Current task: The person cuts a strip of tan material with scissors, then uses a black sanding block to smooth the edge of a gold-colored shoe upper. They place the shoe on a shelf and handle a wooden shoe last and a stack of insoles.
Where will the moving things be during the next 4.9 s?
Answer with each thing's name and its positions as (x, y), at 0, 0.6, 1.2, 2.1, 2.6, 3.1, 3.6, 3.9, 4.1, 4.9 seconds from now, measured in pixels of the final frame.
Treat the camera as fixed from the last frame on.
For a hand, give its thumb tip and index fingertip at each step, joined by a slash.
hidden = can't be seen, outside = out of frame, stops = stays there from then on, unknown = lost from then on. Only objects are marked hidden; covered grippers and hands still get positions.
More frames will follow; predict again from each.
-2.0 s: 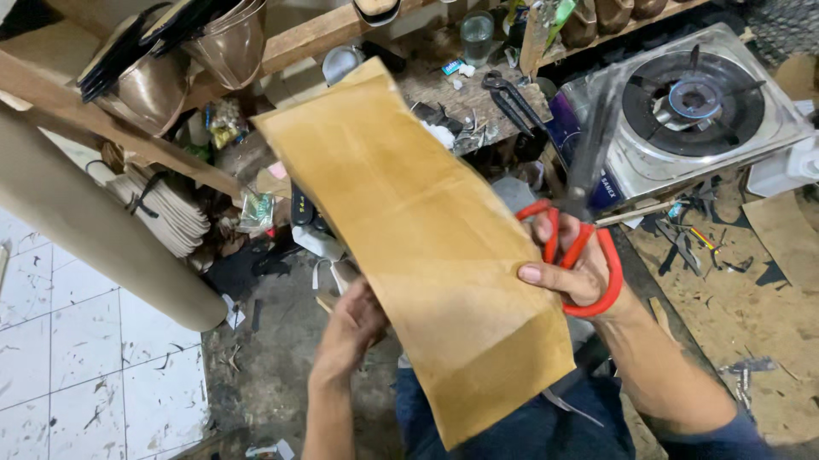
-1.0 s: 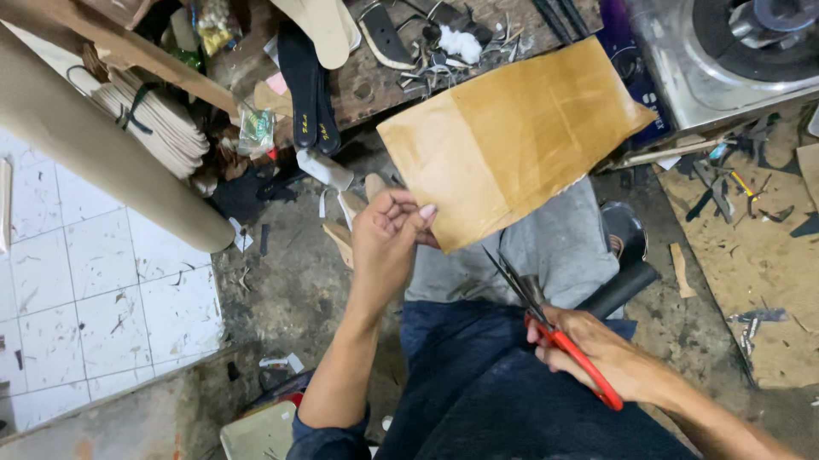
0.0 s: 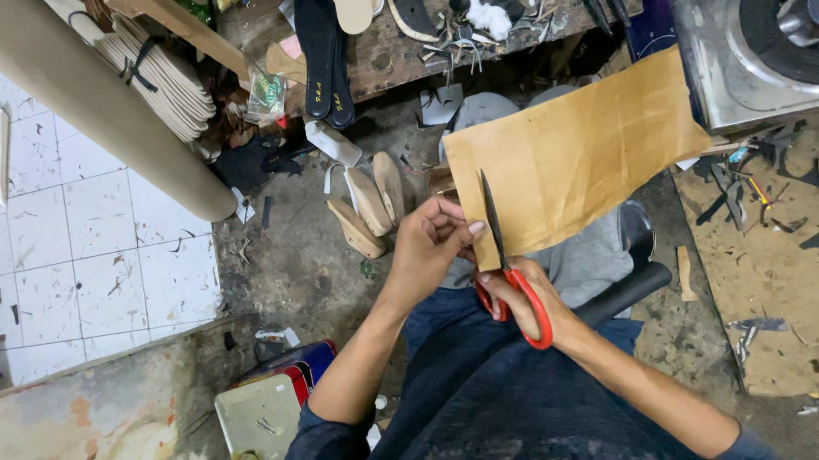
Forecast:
red-handled scissors: (503, 262) (518, 265) (517, 246) (541, 244) (536, 279) (523, 281) (526, 271) (538, 276) (529, 273) (548, 247)
large tan sheet: (576, 160) (597, 179) (634, 181) (627, 177) (586, 147) (595, 155) (596, 171) (620, 182) (631, 182) (658, 182)
narrow tan strip: hidden (488, 256) (440, 186) (451, 15) (451, 15) (451, 15) (451, 15) (451, 15) (451, 15) hidden
narrow tan strip: hidden hidden hidden hidden hidden hidden hidden (511, 255) (508, 258) (452, 19)
left hand: (474, 224)/(468, 220) (479, 240)/(474, 235) (435, 180)/(442, 166) (512, 230)/(510, 215) (493, 182)/(488, 170) (491, 206)/(485, 196) (495, 216)/(488, 201) (501, 231)/(493, 230) (500, 239)/(493, 237) (520, 227)/(513, 224)
right hand: (483, 278)/(494, 302) (510, 293)/(519, 305) (501, 259)/(510, 282) (516, 269)/(523, 285) (520, 308)/(517, 302) (506, 292)/(513, 313) (507, 283)/(513, 298) (535, 302)/(537, 305) (523, 287)/(522, 292) (530, 264)/(542, 284)

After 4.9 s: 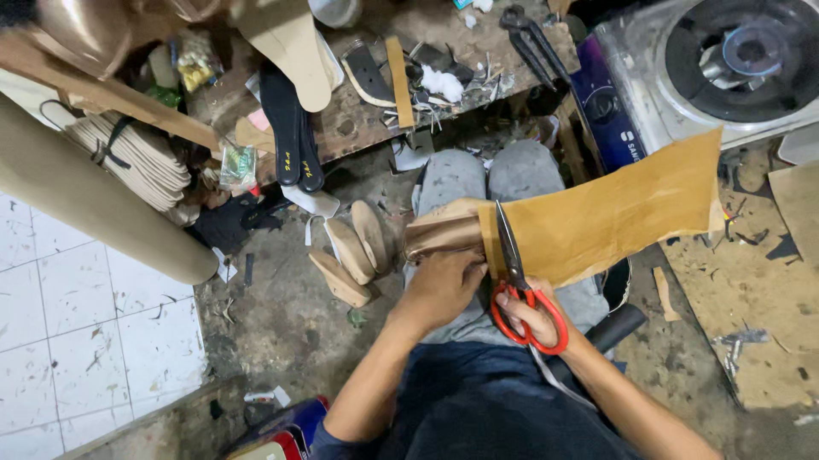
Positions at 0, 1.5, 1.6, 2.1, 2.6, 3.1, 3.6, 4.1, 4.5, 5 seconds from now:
red-handled scissors: (517, 279) (503, 290) (502, 290) (510, 297) (508, 267) (519, 267) (523, 324) (501, 294) (505, 289) (511, 304)
large tan sheet: (608, 211) (554, 195) (555, 194) (572, 209) (610, 211) (616, 209) (560, 167) (555, 182) (567, 202) (568, 212)
narrow tan strip: hidden hidden hidden (481, 279) (436, 217) (363, 88) stops
left hand: (485, 264)/(479, 261) (467, 250)/(459, 225) (471, 255)/(462, 230) (471, 256)/(464, 252) (428, 194)/(428, 184) (486, 257)/(477, 262) (461, 222)/(459, 212) (466, 238)/(462, 231) (477, 258)/(471, 255) (460, 235)/(457, 233)
right hand: (501, 297)/(515, 315) (486, 307)/(493, 324) (487, 305)/(491, 322) (508, 319)/(504, 322) (495, 282)/(503, 301) (502, 286)/(512, 302) (507, 348)/(517, 350) (488, 310)/(496, 323) (485, 305)/(495, 326) (504, 326)/(513, 341)

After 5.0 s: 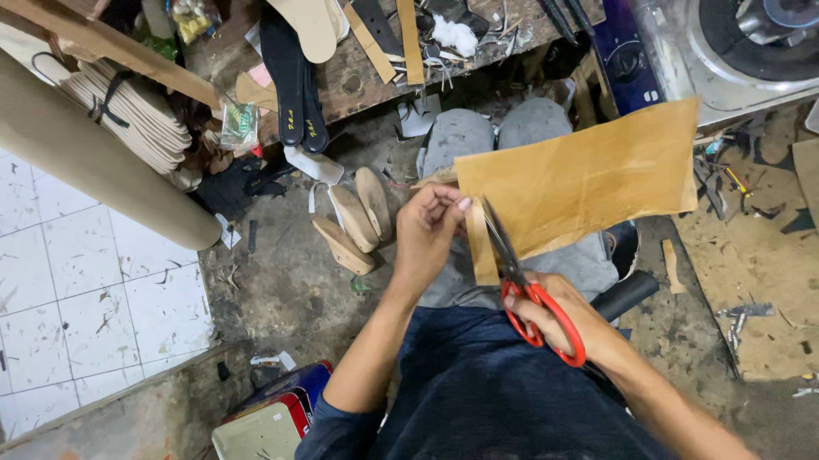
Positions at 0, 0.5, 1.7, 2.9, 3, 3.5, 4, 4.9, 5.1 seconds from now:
red-handled scissors: (517, 276) (514, 253) (527, 234) (514, 268) (508, 262) (509, 253) (515, 267) (503, 269) (500, 268)
large tan sheet: (582, 181) (602, 184) (649, 201) (566, 136) (568, 135) (581, 158) (576, 170) (588, 183) (587, 180)
narrow tan strip: (477, 230) (488, 237) (401, 33) stops
left hand: (468, 204)/(465, 201) (470, 215)/(471, 211) (459, 156)/(466, 157) (469, 190)/(464, 179) (470, 196)/(465, 185) (479, 215)/(475, 207) (472, 205)/(466, 205) (468, 218)/(461, 220) (459, 217)/(453, 218)
right hand: (509, 298)/(517, 312) (504, 256)/(502, 267) (509, 253)/(519, 268) (501, 293)/(502, 293) (495, 284)/(496, 285) (494, 268)/(493, 278) (508, 287)/(520, 302) (500, 289)/(506, 293) (496, 290)/(507, 297)

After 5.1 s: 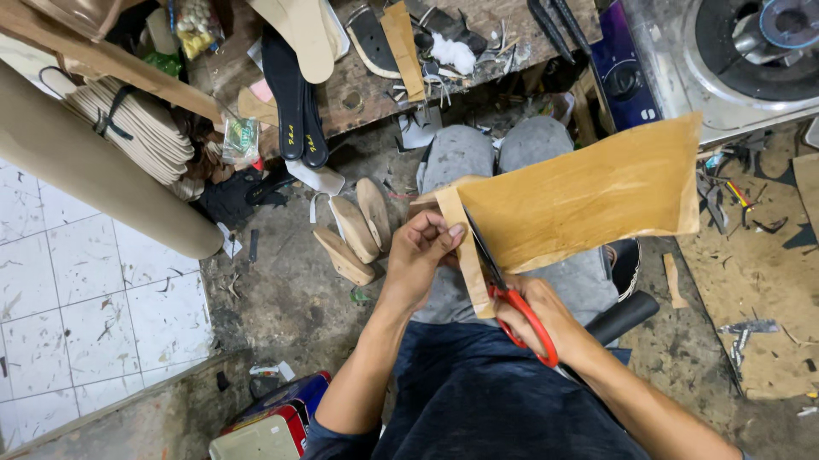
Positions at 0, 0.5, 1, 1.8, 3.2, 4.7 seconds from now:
red-handled scissors: (499, 281) (501, 291) (505, 263) (551, 267) (510, 271) (530, 261)
large tan sheet: (586, 194) (577, 209) (591, 213) (579, 199) (584, 181) (588, 212)
narrow tan strip: (466, 253) (461, 261) (453, 227) (425, 53) stops
left hand: (458, 230)/(452, 231) (455, 239)/(449, 240) (444, 206)/(447, 199) (490, 250)/(487, 241) (481, 232)/(472, 216) (435, 179)/(426, 202)
right hand: (495, 303)/(506, 310) (496, 308)/(506, 320) (489, 275)/(497, 290) (524, 284)/(531, 297) (489, 280)/(499, 300) (508, 278)/(512, 293)

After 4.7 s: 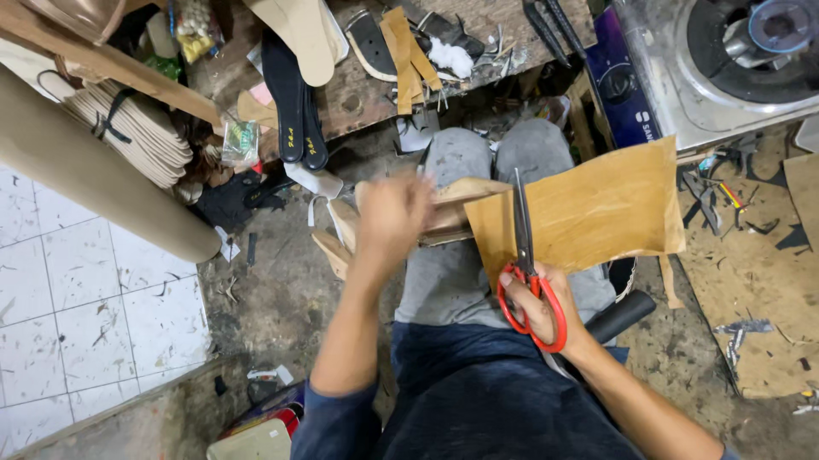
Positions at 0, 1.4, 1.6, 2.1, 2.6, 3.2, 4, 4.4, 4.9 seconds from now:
red-handled scissors: (526, 262) (508, 268) (512, 275) (501, 277) (499, 274) (530, 265) (511, 279) (510, 276) (506, 286)
large tan sheet: (582, 213) (576, 193) (589, 201) (589, 211) (571, 214) (573, 210) (574, 155) (578, 186) (555, 201)
narrow tan strip: hidden hidden hidden (483, 268) (409, 126) (401, 60) stops
left hand: (432, 181)/(423, 204) (485, 234)/(483, 232) (489, 242)/(484, 227) (473, 246)/(470, 247) (393, 108)/(400, 106) (491, 260)/(482, 254) (477, 209)/(471, 203) (487, 240)/(481, 238) (465, 219)/(459, 224)
right hand: (504, 278)/(509, 294) (491, 283)/(496, 305) (492, 284)/(504, 312) (489, 289)/(489, 299) (480, 290)/(493, 310) (508, 282)/(516, 299) (493, 290)/(507, 307) (492, 289)/(501, 308) (499, 313)/(509, 322)

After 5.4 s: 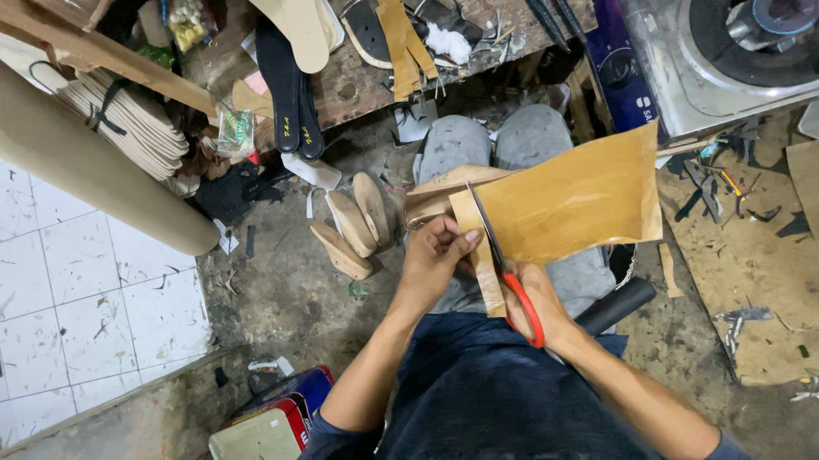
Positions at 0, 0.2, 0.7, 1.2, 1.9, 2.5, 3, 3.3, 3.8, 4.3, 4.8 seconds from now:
red-handled scissors: (502, 266) (508, 262) (532, 248) (514, 273) (511, 264) (501, 272) (500, 269) (500, 262) (525, 244) (522, 256) (512, 257)
large tan sheet: (569, 198) (578, 201) (576, 202) (521, 100) (546, 126) (540, 184) (551, 200) (561, 209) (563, 208) (507, 123) (569, 115)
narrow tan strip: (480, 254) (463, 229) (422, 40) (422, 40) (422, 40) (422, 40) (422, 40) (422, 40) hidden hidden hidden
narrow tan strip: hidden hidden hidden hidden hidden (460, 224) (476, 251) (475, 251) (422, 40) stops
left hand: (474, 235)/(467, 242) (453, 212)/(455, 207) (448, 181)/(442, 201) (444, 191)/(441, 178) (475, 201)/(477, 190) (457, 205)/(454, 204) (467, 233)/(465, 234) (460, 228)/(463, 222) (420, 122)/(427, 134) (453, 202)/(453, 195) (475, 194)/(465, 176)
right hand: (500, 277)/(493, 280) (493, 275)/(505, 296) (511, 262)/(515, 276) (497, 290)/(508, 292) (493, 276)/(509, 290) (497, 294)/(508, 307) (499, 280)/(497, 292) (493, 273)/(495, 288) (503, 259)/(513, 277) (503, 276)/(514, 284) (495, 272)/(506, 274)

